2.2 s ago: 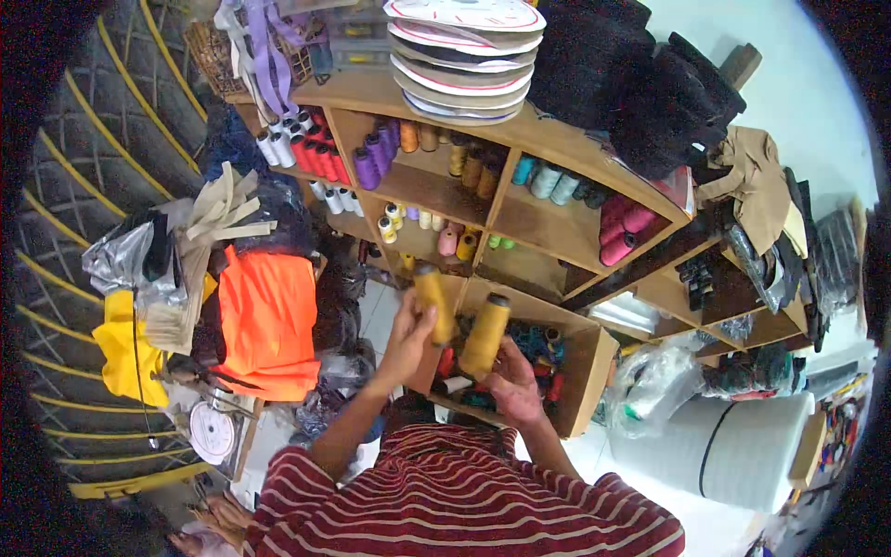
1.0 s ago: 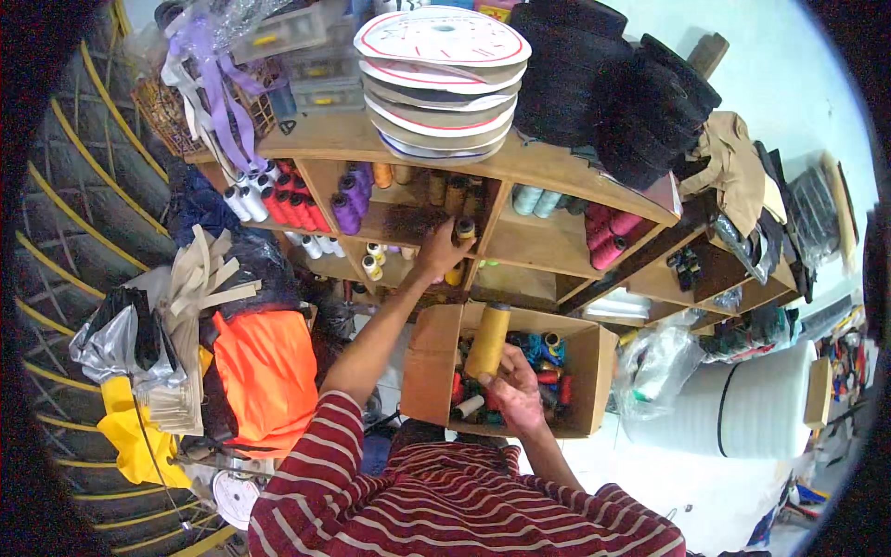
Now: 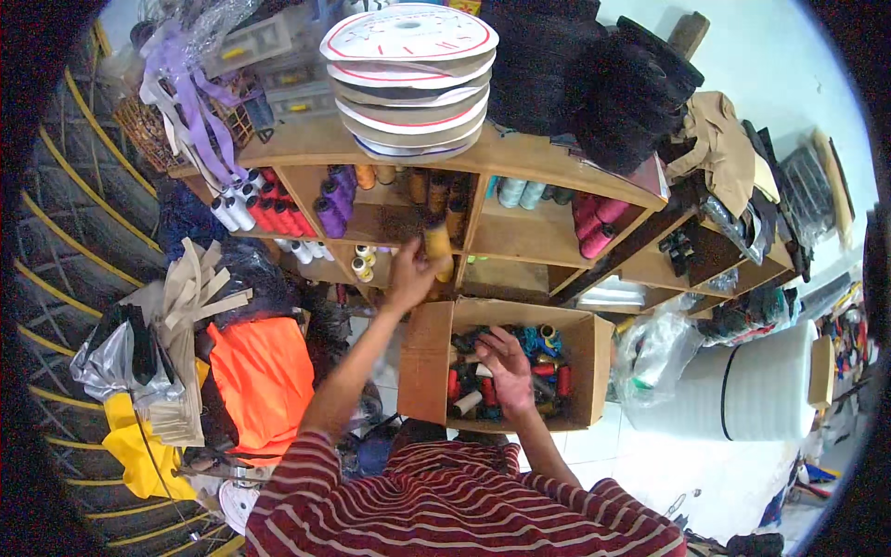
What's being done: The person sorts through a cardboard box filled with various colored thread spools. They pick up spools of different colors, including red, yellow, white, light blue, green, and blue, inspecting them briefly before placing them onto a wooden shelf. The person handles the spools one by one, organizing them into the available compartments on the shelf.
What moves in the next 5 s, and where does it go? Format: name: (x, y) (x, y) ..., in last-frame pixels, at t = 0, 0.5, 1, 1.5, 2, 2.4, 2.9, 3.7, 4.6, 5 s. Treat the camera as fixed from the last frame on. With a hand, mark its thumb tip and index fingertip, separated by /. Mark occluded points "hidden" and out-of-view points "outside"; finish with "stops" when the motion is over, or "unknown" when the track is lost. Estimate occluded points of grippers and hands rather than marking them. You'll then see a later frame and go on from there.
golden yellow thread spool: (437, 248) (430, 210) stops
cream thread spool: hidden hidden hidden hidden hidden (506, 398) (511, 417) (508, 424) (494, 435) (492, 432)
left hand: (444, 260)/(426, 240) (432, 226)/(415, 205) (454, 376)/(452, 370) (483, 427)/(478, 418) (490, 423)/(479, 413) (521, 409)/(507, 396) (512, 418)/(523, 402) (510, 425)/(519, 413) (497, 437)/(507, 425) (490, 433)/(503, 422)
right hand: (480, 356)/(491, 331) (517, 400)/(511, 392) (518, 419)/(516, 414) (508, 396)/(508, 385) (504, 396)/(505, 379) (521, 385)/(517, 363) (526, 402)/(524, 394) (528, 406)/(527, 396) (524, 407)/(523, 396) (522, 403)/(520, 388)

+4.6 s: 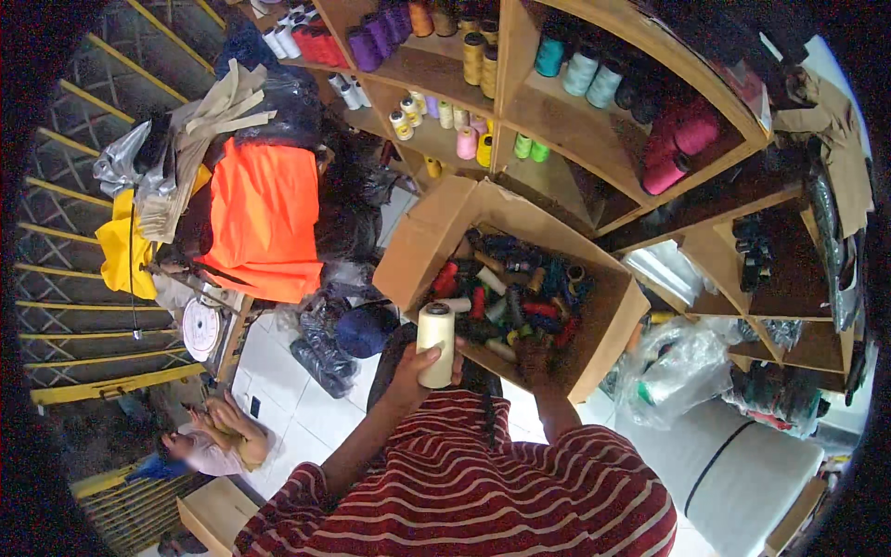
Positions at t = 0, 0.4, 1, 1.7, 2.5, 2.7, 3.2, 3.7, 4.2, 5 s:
cream thread spool: (436, 344) (425, 340) (365, 291) (349, 258) (312, 259) (302, 249) (315, 223) (366, 189) (431, 140) (418, 129)
cream thread spool with yellow label: hidden (523, 334) (442, 288) (415, 278) (451, 135) (453, 135) (427, 116) stops
left hand: (435, 348)/(459, 343) (424, 336)/(454, 334) (358, 268)/(401, 266) (363, 251)/(393, 257) (315, 279)/(342, 290) (303, 274)/(338, 283) (321, 231)/(338, 237) (351, 238)/(345, 231) (322, 282)/(314, 277) (370, 293)/(371, 296)
right hand: (520, 350)/(526, 338) (515, 340)/(520, 323) (478, 240)/(446, 237) (439, 241)/(434, 235) (467, 132)/(463, 127) (478, 137)/(471, 129) (376, 180)/(364, 182) (407, 193)/(394, 184) (436, 150)/(446, 136) (440, 211)/(443, 199)

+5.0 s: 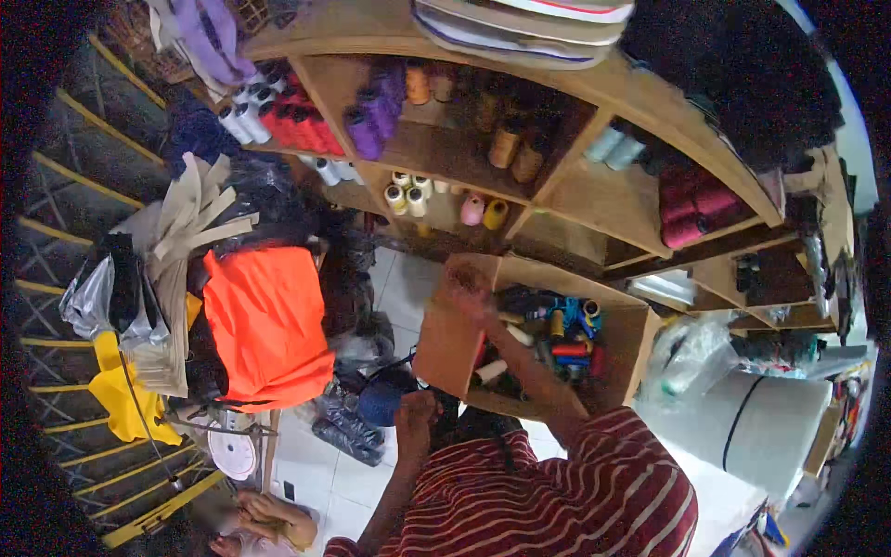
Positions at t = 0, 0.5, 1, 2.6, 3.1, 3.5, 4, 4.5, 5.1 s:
light blue thread spool: hidden hidden hidden hidden hidden (568, 362) (543, 386) (532, 413) (530, 421)
left hand: (428, 396)/(428, 395) (531, 414)/(529, 404) (518, 422)/(514, 406) (525, 426)/(519, 410) (528, 422)/(518, 407) (537, 413)/(528, 397) (543, 396)/(549, 387) (532, 425)/(533, 413) (531, 430)/(535, 421)
right hand: (456, 283)/(454, 269) (568, 392)/(565, 385) (565, 358)/(554, 355) (557, 349)/(565, 343) (552, 365)/(559, 354) (576, 367)/(582, 346) (576, 331)/(573, 328) (545, 374)/(546, 368) (550, 373)/(550, 363)

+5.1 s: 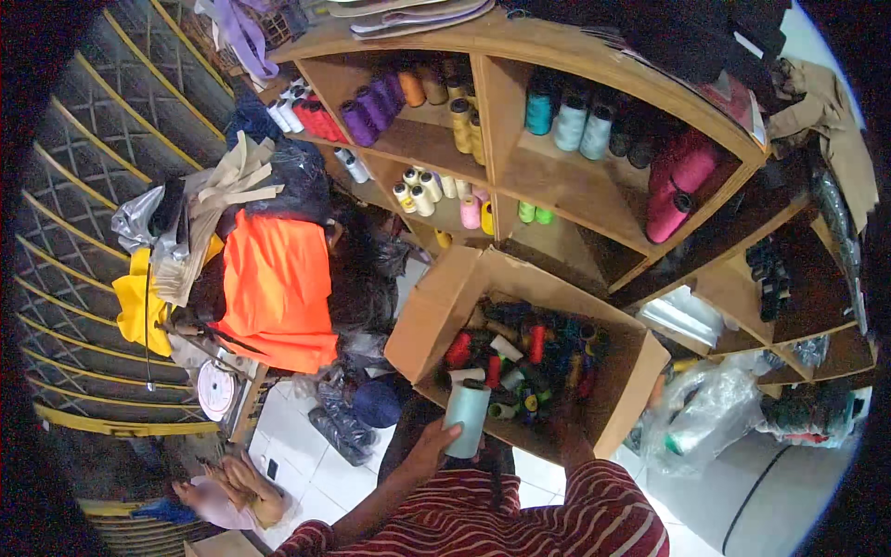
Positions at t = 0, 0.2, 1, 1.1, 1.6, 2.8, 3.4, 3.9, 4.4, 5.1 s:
light blue thread spool: (465, 419) (460, 417) (362, 339) (350, 329) (326, 319) (341, 306) (360, 324) (323, 345) (366, 371) (390, 398)
light blue thread spool: hidden hidden (465, 346) (457, 344) (415, 345) (431, 336) (441, 350) (413, 352) (472, 302) (415, 312)
left hand: (458, 426)/(475, 424) (454, 426)/(473, 425) (334, 350)/(379, 327) (324, 347)/(359, 313) (329, 351)/(321, 292) (288, 246)/(337, 231) (310, 260)/(352, 247) (314, 293)/(319, 286) (343, 315)/(353, 310) (378, 408)/(379, 371)
right hand: (550, 410)/(552, 400) (552, 410)/(554, 397) (476, 349)/(475, 321) (470, 335)/(459, 320) (371, 361)/(416, 318) (375, 362)/(417, 316) (379, 382)/(432, 318) (381, 383)/(423, 322) (459, 314)/(480, 290) (423, 337)/(443, 309)

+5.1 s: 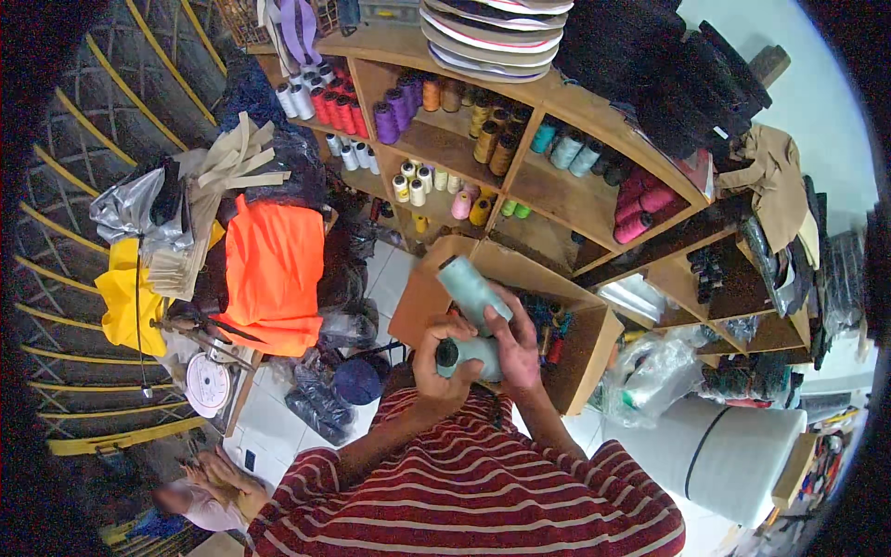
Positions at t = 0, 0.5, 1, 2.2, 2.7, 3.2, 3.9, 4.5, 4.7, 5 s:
light blue thread spool: (469, 359) (483, 378) (484, 369) (467, 371) (457, 375) (462, 377) (497, 374) (506, 372) (498, 400) (481, 363)
light blue thread spool: (473, 294) (474, 310) (477, 304) (464, 310) (464, 318) (458, 315) (491, 302) (494, 302) (468, 345) (487, 297)
left hand: (482, 364)/(465, 339) (443, 299)/(445, 281) (410, 262)/(417, 239) (458, 293)/(462, 274) (442, 275)/(441, 274) (329, 213)/(348, 223) (388, 275)/(372, 237) (463, 334)/(468, 345) (446, 299)/(448, 303) (452, 324)/(447, 336)
right hand: (486, 312)/(490, 291) (486, 327)/(493, 301) (497, 316)/(506, 292) (481, 323)/(498, 299) (461, 336)/(483, 313) (465, 339)/(487, 314) (518, 312)/(516, 307) (525, 309)/(512, 295) (495, 339)/(494, 320) (498, 314)/(517, 298)

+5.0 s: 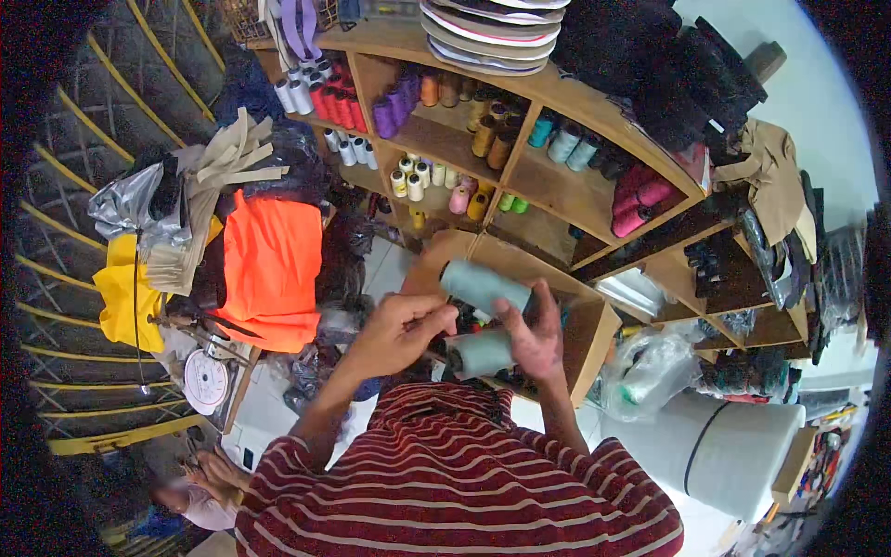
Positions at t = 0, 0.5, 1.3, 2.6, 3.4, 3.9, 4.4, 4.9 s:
light blue thread spool: (480, 354) (472, 355) (475, 354) (477, 362) (491, 357) (569, 311) (577, 323) (572, 242)
light blue thread spool: (486, 288) (469, 292) (475, 293) (476, 310) (476, 294) (538, 205) (559, 157) (552, 157)
left hand: (452, 314)/(447, 326) (447, 303)/(442, 309) (449, 303)/(443, 298) (383, 240)/(381, 239) (470, 293)/(468, 266) (541, 210)/(526, 184) (564, 165)/(550, 142) (547, 184)/(535, 157)
right hand: (498, 304)/(516, 289) (478, 316)/(497, 290) (480, 324)/(504, 289) (481, 342)/(507, 302) (515, 318)/(493, 312) (586, 320)/(560, 303) (566, 339)/(576, 312) (560, 255)/(578, 236)

